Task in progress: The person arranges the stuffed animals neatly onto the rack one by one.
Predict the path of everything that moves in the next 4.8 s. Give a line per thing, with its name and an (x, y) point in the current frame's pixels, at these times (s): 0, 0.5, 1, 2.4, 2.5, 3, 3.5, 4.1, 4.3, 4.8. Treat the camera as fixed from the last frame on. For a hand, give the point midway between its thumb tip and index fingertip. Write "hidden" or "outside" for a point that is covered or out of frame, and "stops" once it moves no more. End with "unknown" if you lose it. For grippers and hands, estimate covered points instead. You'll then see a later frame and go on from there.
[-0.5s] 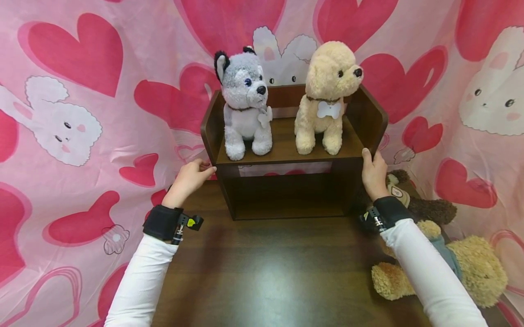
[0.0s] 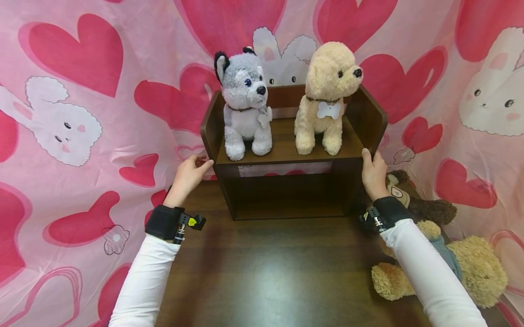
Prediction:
left hand: (206, 159) (207, 153) (210, 154) (213, 149) (213, 149) (215, 153) stops

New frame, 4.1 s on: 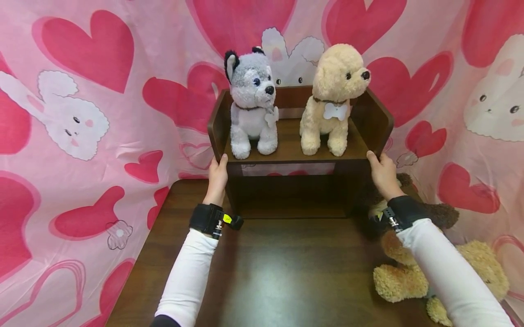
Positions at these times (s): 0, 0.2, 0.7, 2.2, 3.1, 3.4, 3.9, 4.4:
right hand: (374, 153) (374, 153) (374, 158) (374, 176) (388, 185) (392, 189) (399, 195) (412, 197)

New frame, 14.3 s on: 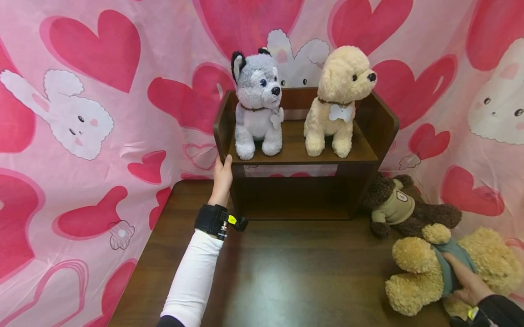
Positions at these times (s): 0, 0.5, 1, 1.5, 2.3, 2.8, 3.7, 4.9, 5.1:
tan teddy bear in teal shirt: hidden (448, 262) (446, 253) (444, 246) (440, 239) (435, 235) (425, 231) (399, 228) (393, 228)

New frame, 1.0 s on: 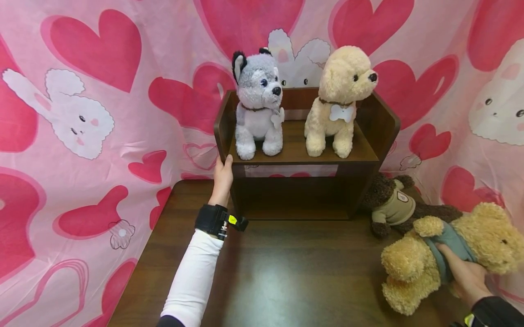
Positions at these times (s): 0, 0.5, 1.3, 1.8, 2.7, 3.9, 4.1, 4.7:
tan teddy bear in teal shirt: (447, 253) (445, 247) (441, 240) (436, 235) (425, 232) (400, 229) (394, 228) (386, 225)
right hand: (457, 255) (463, 242) (461, 236) (447, 228) (433, 227) unknown

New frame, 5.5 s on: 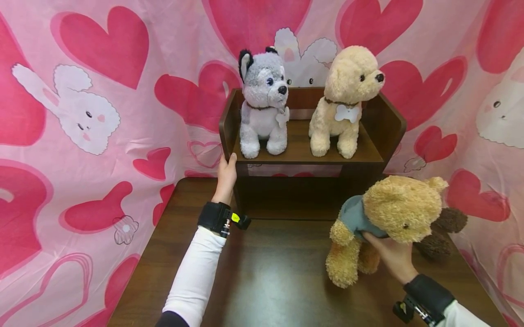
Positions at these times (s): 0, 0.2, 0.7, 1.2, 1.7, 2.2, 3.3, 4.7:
tan teddy bear in teal shirt: (376, 221) (371, 219) (362, 216) (354, 213) (346, 211) (338, 208) (323, 204) (302, 195)
right hand: (377, 220) (372, 220) (363, 218) (353, 214) (346, 212) (337, 211) (322, 205) (304, 199)

